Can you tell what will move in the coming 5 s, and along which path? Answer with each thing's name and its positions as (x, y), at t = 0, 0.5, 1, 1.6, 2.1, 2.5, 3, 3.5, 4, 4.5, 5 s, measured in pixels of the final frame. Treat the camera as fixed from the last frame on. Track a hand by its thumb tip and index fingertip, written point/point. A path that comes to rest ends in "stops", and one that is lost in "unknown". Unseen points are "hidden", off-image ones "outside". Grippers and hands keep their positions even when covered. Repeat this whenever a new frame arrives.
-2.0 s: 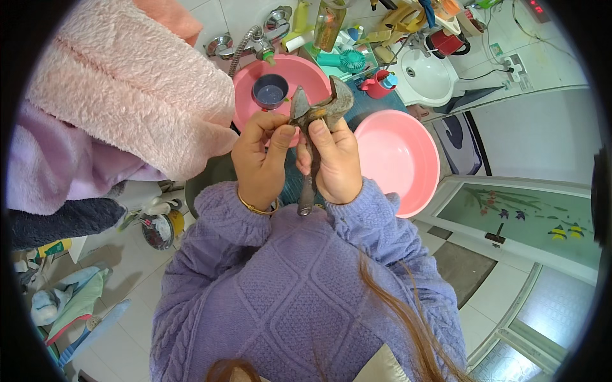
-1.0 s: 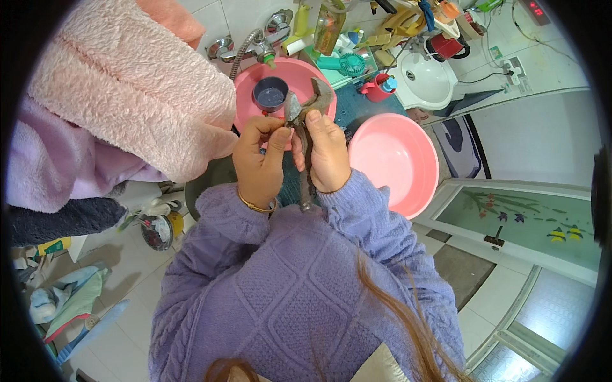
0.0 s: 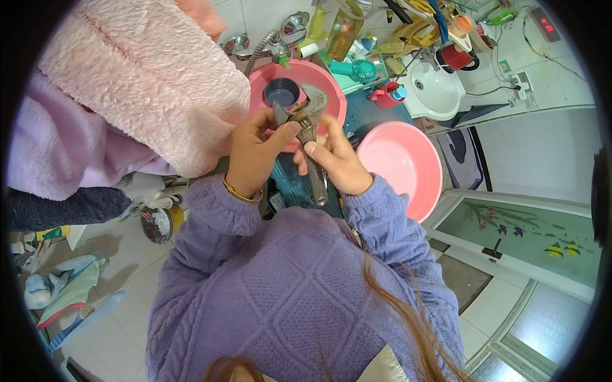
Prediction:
metal adjustable wrench: (308, 137) (308, 144) (301, 157) (305, 156) (308, 159) stops
left hand: (295, 131)/(296, 119) (283, 136)/(288, 134) (297, 154)/(296, 153) (298, 154)/(299, 153) (301, 156)/(301, 151) (301, 157)/(303, 151) (297, 161)/(300, 156) (300, 161)/(301, 155) (299, 160)/(300, 155) (300, 159)/(302, 151) (297, 161)/(297, 153)
right hand: (308, 147)/(305, 123) (288, 162)/(315, 131) (285, 172)/(306, 145) (290, 171)/(311, 144) (298, 172)/(312, 144) (295, 176)/(309, 147) stops

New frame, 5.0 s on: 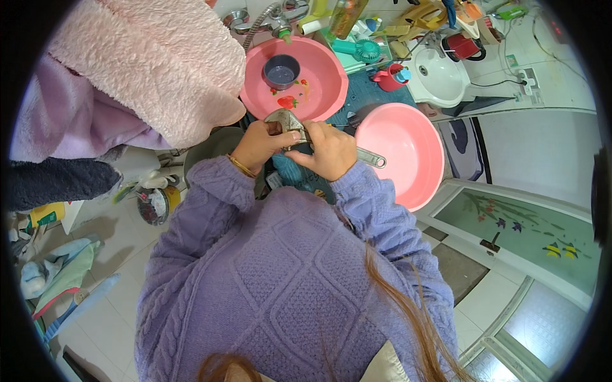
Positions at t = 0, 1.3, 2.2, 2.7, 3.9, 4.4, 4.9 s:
metal adjustable wrench: (302, 137) (326, 116) (327, 106) (325, 106) (323, 104) stops
left hand: (295, 136)/(295, 128) (283, 109)/(297, 111) (303, 142)/(309, 155) (296, 82)/(298, 71) (292, 91)/(291, 80) (302, 92)/(304, 88) (297, 89)/(298, 82)
right hand: (294, 153)/(308, 124) (304, 111)/(319, 108) (331, 89)/(325, 88) (329, 93)/(321, 85) (334, 88)/(318, 83) (341, 85)/(321, 78) (330, 85)/(320, 81)

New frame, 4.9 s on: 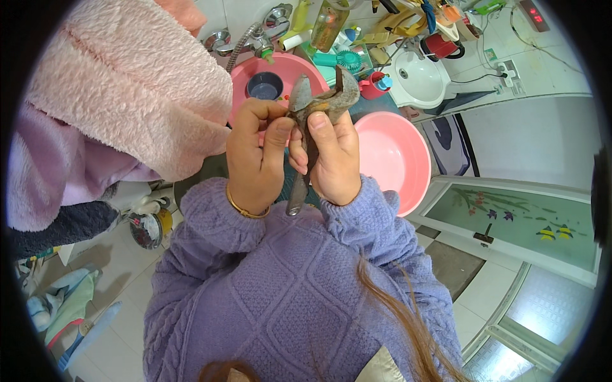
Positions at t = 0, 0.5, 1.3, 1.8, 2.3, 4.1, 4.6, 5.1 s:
metal adjustable wrench: (312, 128) (317, 126) (322, 138) (312, 128) (292, 121) (292, 155) stops
left hand: (287, 119)/(287, 112) (296, 123)/(290, 108) (294, 142)/(301, 115) (298, 121)/(301, 96) (291, 118)/(284, 104) (286, 146)/(290, 143) stops
right hand: (319, 112)/(308, 107) (334, 113)/(308, 103) (328, 146)/(306, 123) (317, 121)/(306, 100) (299, 140)/(289, 136) (281, 173)/(298, 142) (281, 171)/(299, 143) (286, 170)/(299, 144)

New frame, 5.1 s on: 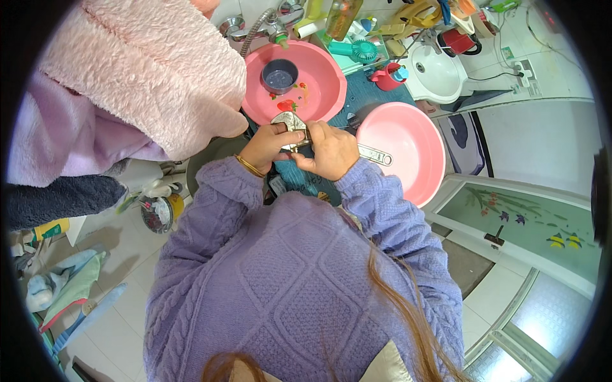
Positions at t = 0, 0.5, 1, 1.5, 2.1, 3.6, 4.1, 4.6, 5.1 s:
metal adjustable wrench: (307, 139) (305, 140) (304, 142) (303, 141) (305, 139) (304, 131) (306, 128) (323, 112) (330, 105)
left hand: (301, 132)/(305, 130) (301, 135)/(300, 134) (300, 138)/(299, 132) (297, 140)/(298, 127) (298, 137)/(299, 126) (296, 126)/(283, 98) (295, 118)/(289, 95) (306, 151)/(313, 166) (307, 149)/(310, 170)
right hand: (298, 155)/(312, 128) (296, 154)/(310, 127) (291, 160)/(314, 136) (291, 160)/(311, 133) (293, 158)/(312, 132) (303, 137)/(306, 107) (306, 130)/(309, 104) (330, 92)/(324, 84) (338, 80)/(333, 75)

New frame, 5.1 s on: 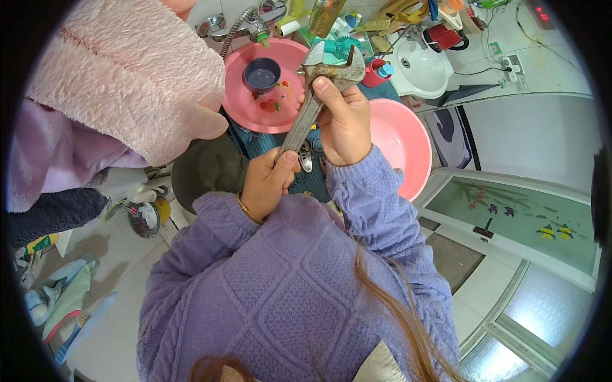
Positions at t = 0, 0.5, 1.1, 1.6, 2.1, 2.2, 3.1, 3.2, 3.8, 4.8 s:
metal adjustable wrench: (312, 105) (299, 116) (297, 124) (307, 119) (305, 118) (300, 118) (291, 32) (292, 32) (297, 41) (286, 96)
left hand: (289, 151)/(293, 171) (267, 97)/(273, 97) (273, 98)/(272, 99) (291, 106)/(289, 105) (290, 102)/(293, 93) (290, 99)/(293, 89) (261, 90)/(258, 81) (260, 90)/(257, 83) (269, 98)/(267, 89) (281, 138)/(282, 147)
right hand: (320, 79)/(314, 73) (307, 92)/(297, 93) (292, 106)/(289, 97) (320, 91)/(303, 100) (302, 99)/(301, 94) (296, 101)/(296, 93) (292, 40)/(299, 31) (291, 39)/(299, 30) (294, 49)/(304, 42) (290, 76)/(282, 76)

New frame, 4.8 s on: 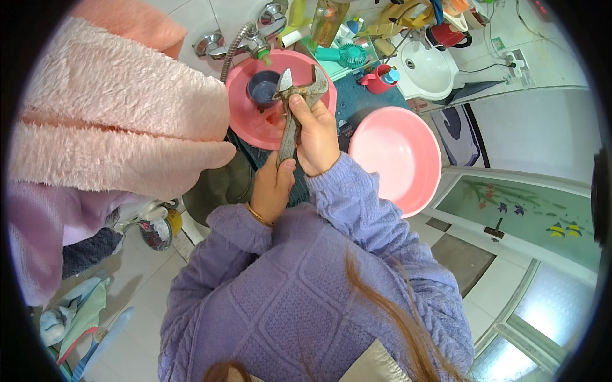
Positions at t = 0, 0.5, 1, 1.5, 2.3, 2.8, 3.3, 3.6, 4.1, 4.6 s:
metal adjustable wrench: (293, 117) (334, 160) (316, 205) (305, 209) (425, 306) (431, 377) (434, 373) (436, 379) (439, 331) (407, 299)
left hand: (290, 160)/(292, 168) (283, 197)/(282, 185) (261, 141)/(312, 139) (230, 161)/(281, 159) (317, 224)/(321, 234) (383, 284)/(382, 292) (389, 296)/(388, 302) (409, 319)/(405, 318) (422, 327)/(424, 319) (408, 291)/(415, 277)
right hand: (295, 97)/(287, 96) (322, 176)/(320, 173) (319, 222)/(322, 215) (299, 224)/(294, 211) (415, 311)/(415, 308) (432, 374)/(428, 371) (431, 372)/(429, 367) (437, 376)/(437, 371) (447, 332)/(444, 328) (415, 296)/(412, 282)

